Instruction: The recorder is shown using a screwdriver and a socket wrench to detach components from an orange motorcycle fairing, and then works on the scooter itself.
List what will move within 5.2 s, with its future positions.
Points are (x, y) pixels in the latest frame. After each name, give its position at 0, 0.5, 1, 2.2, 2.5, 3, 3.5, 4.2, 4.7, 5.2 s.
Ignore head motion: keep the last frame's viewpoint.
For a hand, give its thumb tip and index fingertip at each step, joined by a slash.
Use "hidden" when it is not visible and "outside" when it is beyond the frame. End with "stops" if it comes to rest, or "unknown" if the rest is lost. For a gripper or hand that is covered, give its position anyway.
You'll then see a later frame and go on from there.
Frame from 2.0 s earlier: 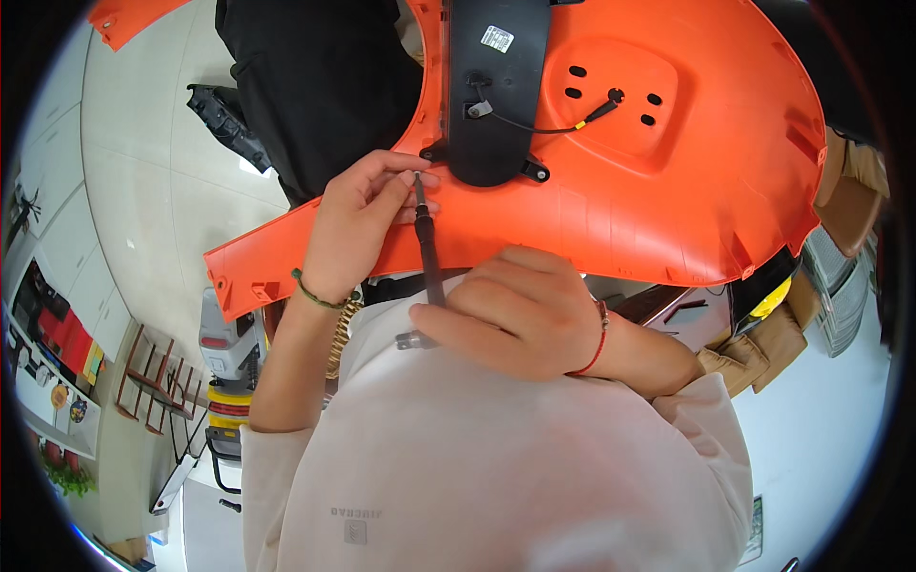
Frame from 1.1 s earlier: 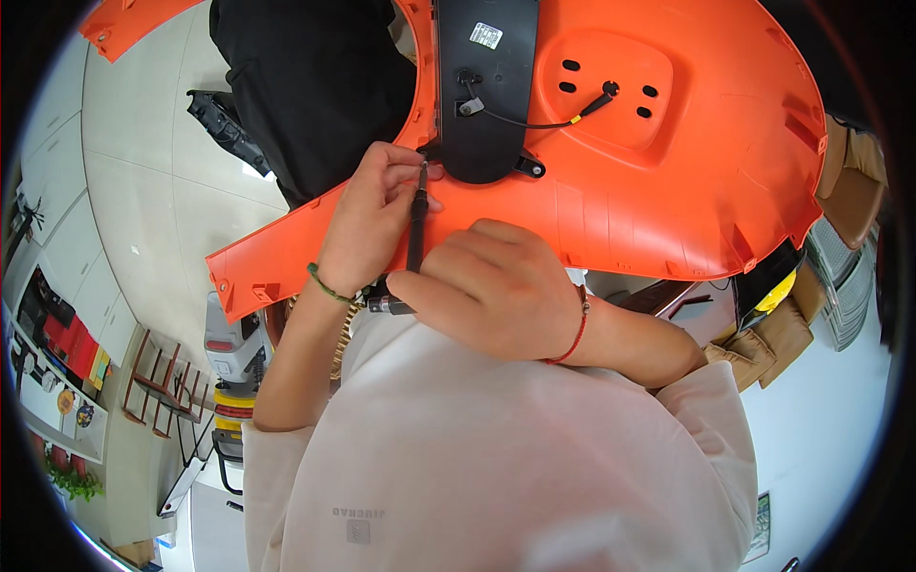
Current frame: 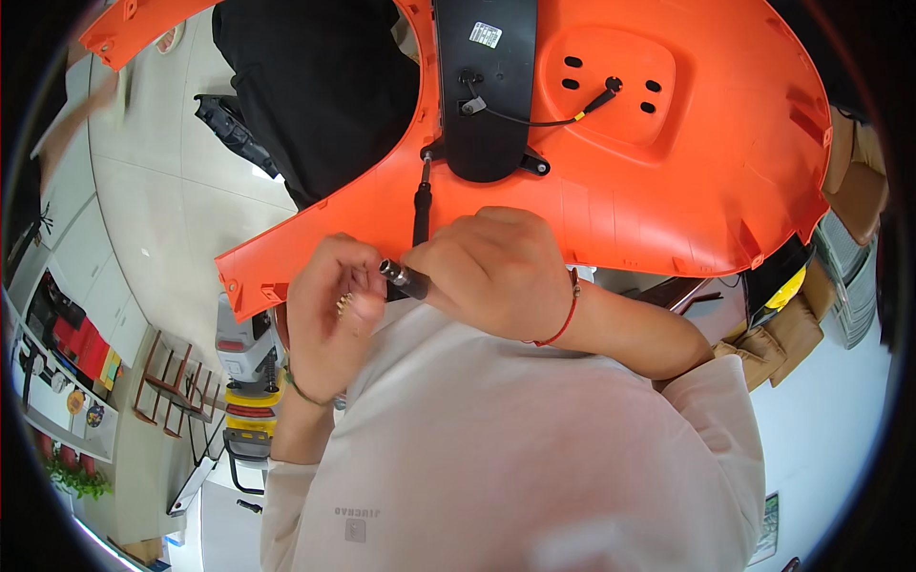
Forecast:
left hand: (384, 280)/(372, 268) (408, 299)/(402, 267) (422, 304)/(421, 260) (422, 296)/(418, 270) (422, 291)/(380, 240) (436, 303)/(422, 259) (405, 286)/(391, 259) (415, 287)/(402, 245) (410, 301)/(437, 262) (436, 299)/(406, 278)
right hand: (432, 270)/(433, 264) (433, 271)/(408, 247) (427, 264)/(412, 240) (431, 252)/(418, 226) (425, 241)/(418, 219) (431, 235)/(419, 212) (441, 227)/(424, 208) (438, 237)/(408, 213) (444, 233)/(420, 213) (445, 223)/(454, 226)

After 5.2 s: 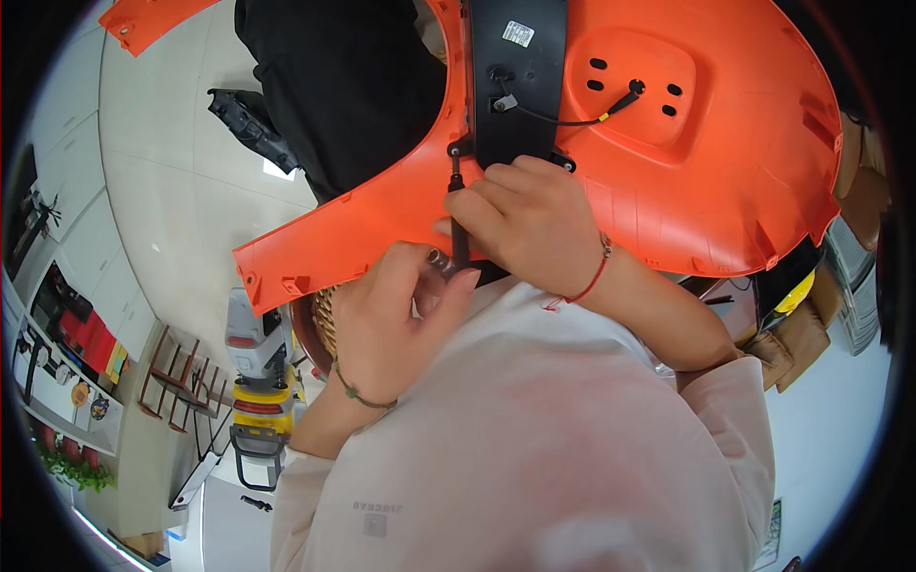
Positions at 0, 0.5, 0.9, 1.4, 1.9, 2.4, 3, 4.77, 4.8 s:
black L-shaped socket wrench: (459, 232) (448, 233) (464, 237) (438, 235) (427, 231) (439, 237) (433, 237) (418, 232) (415, 230)
left hand: (465, 293)/(436, 271) (459, 292)/(440, 258) (462, 303)/(442, 273) (443, 282)/(418, 287) (446, 284)/(410, 289) (452, 290)/(438, 294) (425, 278)/(406, 257) (402, 279)/(384, 269) (400, 277)/(383, 268)
right hand: (475, 218)/(484, 220) (465, 230)/(461, 212) (484, 237)/(471, 227) (468, 236)/(448, 212) (455, 225)/(448, 205) (460, 223)/(451, 209) (458, 227)/(442, 210) (450, 223)/(435, 195) (447, 224)/(432, 196)

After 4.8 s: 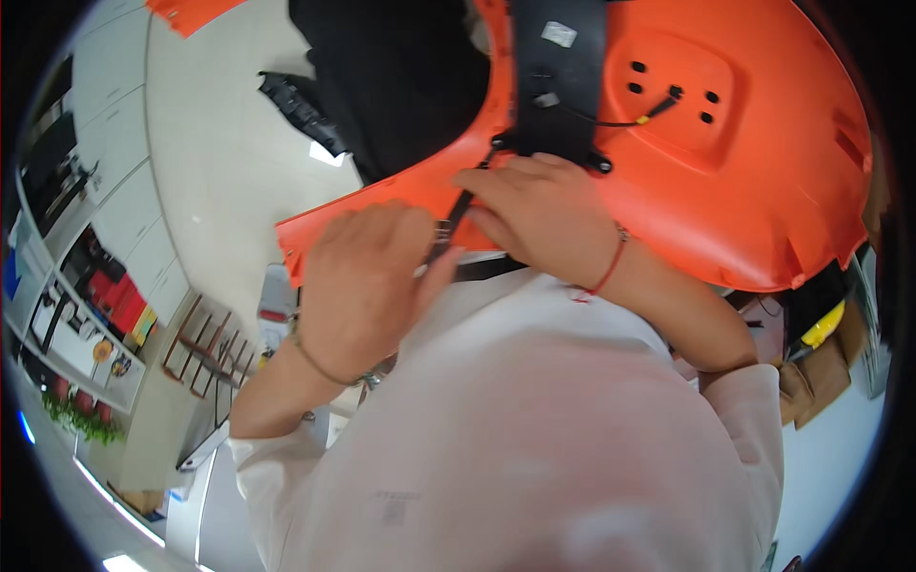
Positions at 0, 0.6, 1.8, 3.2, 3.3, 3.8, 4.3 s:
orange fairing with black headlight unit: (644, 120) (644, 120) (644, 120) (669, 100) (665, 102) (628, 96) outside
black L-shaped socket wrench: (454, 217) (473, 190) (484, 229) (858, 249) (847, 250) (811, 257) (712, 273)
left hand: (436, 261)/(420, 249) (425, 268)/(436, 257) (459, 280)/(443, 277) (600, 84)/outside (594, 81)/outside (573, 77)/outside unknown
right hand: (485, 214)/(473, 186) (476, 223)/(464, 201) (497, 233)/(485, 205) (848, 245)/(844, 228) (831, 240)/(830, 220) (769, 247)/(769, 210) (752, 136)/(733, 51)

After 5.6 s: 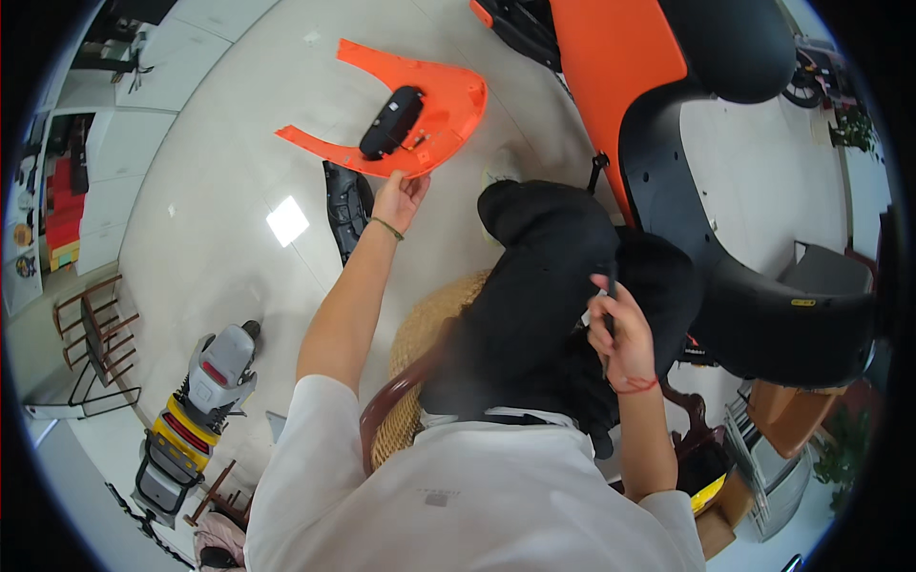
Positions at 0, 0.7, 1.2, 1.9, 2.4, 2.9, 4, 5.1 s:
orange fairing with black headlight unit: (415, 129) (386, 110) (360, 121) (416, 180) stops
black L-shaped socket wrench: (611, 293) (657, 360) (667, 391) (677, 445) (661, 459) (678, 511) (731, 395) (720, 393)
left hand: (403, 169)/(411, 164) (369, 158)/(370, 154) (334, 190)/(339, 187) (498, 246)/(504, 242) (616, 442)/(604, 438) (623, 421)/(606, 423) (667, 260)/(666, 260) (643, 253)/(648, 242)
right hand: (609, 300)/(593, 281) (656, 362)/(651, 348) (666, 396)/(664, 381) (685, 437)/(680, 431) (676, 453)/(664, 454) (681, 507)/(674, 505) (739, 392)/(732, 393) (731, 390)/(726, 390)

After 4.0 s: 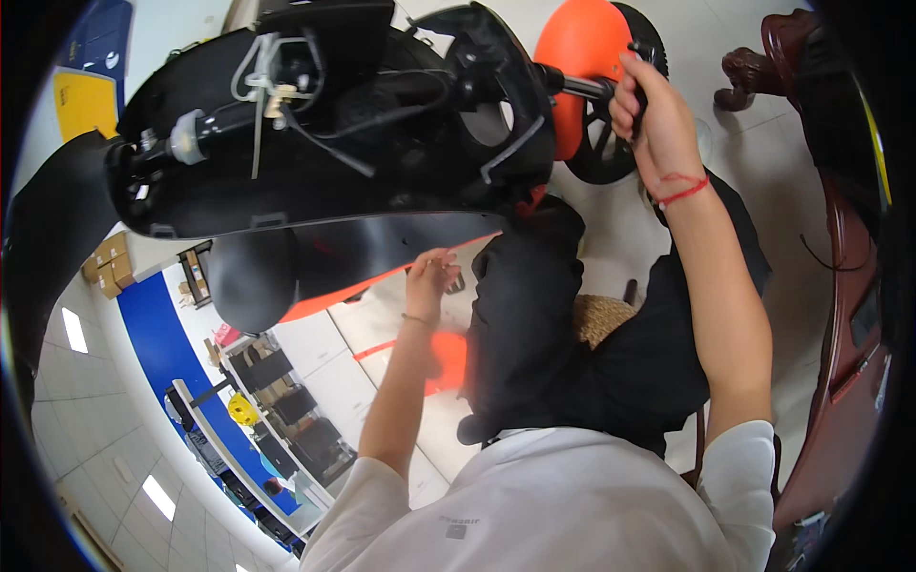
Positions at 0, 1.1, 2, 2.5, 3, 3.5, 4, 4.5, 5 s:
black L-shaped socket wrench: (638, 89) (648, 107) (655, 124) (678, 123) (662, 121) (674, 121) (655, 124) (662, 121) (659, 114)
metal screwdriver bit: hidden hidden (439, 236) (470, 217) (481, 213) (484, 208) hidden hidden hidden
left hand: (437, 259)/(444, 252) (487, 217)/(480, 203) (424, 232)/(432, 231) (457, 212)/(461, 213) (468, 208)/(472, 210) (466, 210)/(473, 213) (480, 206)/(479, 210) (481, 206)/(481, 207) (453, 218)/(460, 216)
right hand: (628, 61)/(632, 88) (642, 66)/(642, 87) (652, 72)/(651, 94) (677, 79)/(679, 103) (659, 84)/(662, 104) (668, 93)/(673, 112) (651, 82)/(656, 105) (649, 81)/(646, 101) (664, 69)/(646, 92)

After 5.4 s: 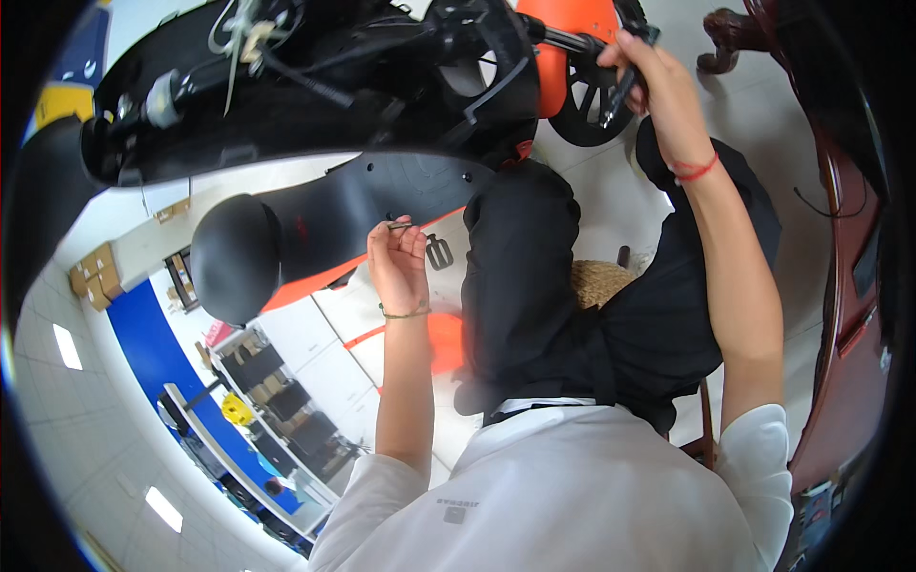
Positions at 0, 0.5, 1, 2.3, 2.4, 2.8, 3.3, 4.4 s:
black L-shaped socket wrench: (627, 79) (569, 315) (583, 354) (439, 251) (438, 228) (456, 198) hidden (540, 299)
metal screwdriver bit: (399, 225) (461, 280) (518, 352) hidden hidden hidden hidden (467, 263)
left hand: (382, 229)/(393, 225) (436, 279)/(449, 271) (505, 360)/(513, 349) (443, 217)/(456, 219) (450, 201)/(458, 200) (469, 186)/(473, 176) (463, 187)/(466, 178) (522, 273)/(549, 267)
right hand: (630, 43)/(604, 66) (562, 317)/(560, 300) (591, 353)/(583, 341) (441, 261)/(445, 244) (442, 235)/(448, 220) (456, 200)/(464, 190) (460, 196)/(468, 189) (573, 323)/(534, 289)

